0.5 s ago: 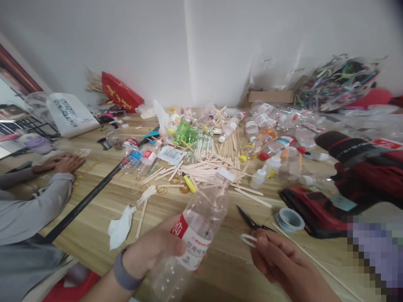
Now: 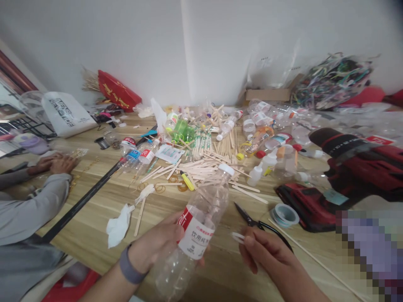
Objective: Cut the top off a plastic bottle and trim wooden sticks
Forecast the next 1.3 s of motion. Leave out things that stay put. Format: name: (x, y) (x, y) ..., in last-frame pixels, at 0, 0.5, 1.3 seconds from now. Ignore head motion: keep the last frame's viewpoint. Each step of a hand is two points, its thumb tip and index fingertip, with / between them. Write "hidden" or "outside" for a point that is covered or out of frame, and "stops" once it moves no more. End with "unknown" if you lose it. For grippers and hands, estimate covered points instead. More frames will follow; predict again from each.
clear plastic bottle with white top and red-white label: (195, 232) (199, 226) (195, 220)
small white ring: (239, 238) (220, 236) (242, 224)
left hand: (183, 231)/(206, 225) (203, 230)/(211, 201) (203, 217)/(208, 196)
right hand: (245, 233)/(252, 266) (215, 239)/(237, 260) (240, 236)/(237, 237)

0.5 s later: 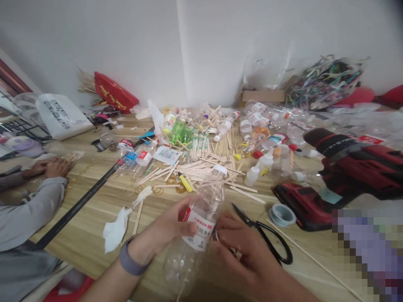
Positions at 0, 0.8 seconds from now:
small white ring: (218, 237) (240, 224)
left hand: (200, 232)/(208, 202) (201, 219)/(205, 197)
right hand: (212, 240)/(235, 262) (238, 237)/(234, 238)

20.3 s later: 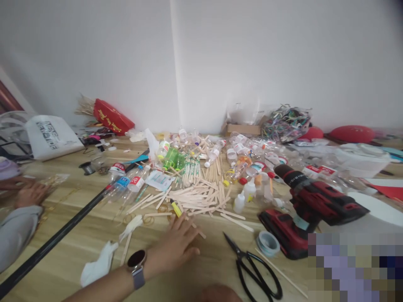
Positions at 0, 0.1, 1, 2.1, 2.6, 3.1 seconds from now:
black scissors: (252, 266) (252, 266) (245, 265) (239, 262) (238, 260) (236, 257)
flat wooden craft stick: (197, 229) (197, 229) hidden hidden hidden (207, 248)
left hand: (195, 249)/(201, 227) (197, 256)/(201, 233) (183, 239)/(180, 241) (183, 222)/(186, 224) (179, 219)/(186, 213) (198, 254)/(204, 257)

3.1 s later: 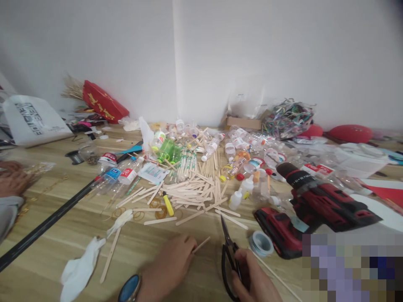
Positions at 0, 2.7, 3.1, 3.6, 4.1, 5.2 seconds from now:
black scissors: (229, 254) (247, 275) (255, 258) (229, 250) (231, 255) hidden
flat wooden craft stick: (200, 246) hidden (207, 251) (206, 253) (192, 224) (187, 222)
right hand: (235, 269)/(232, 263) (232, 266)/(220, 266) (234, 259)/(245, 290) (221, 256)/(227, 260) (220, 261)/(231, 276) unknown

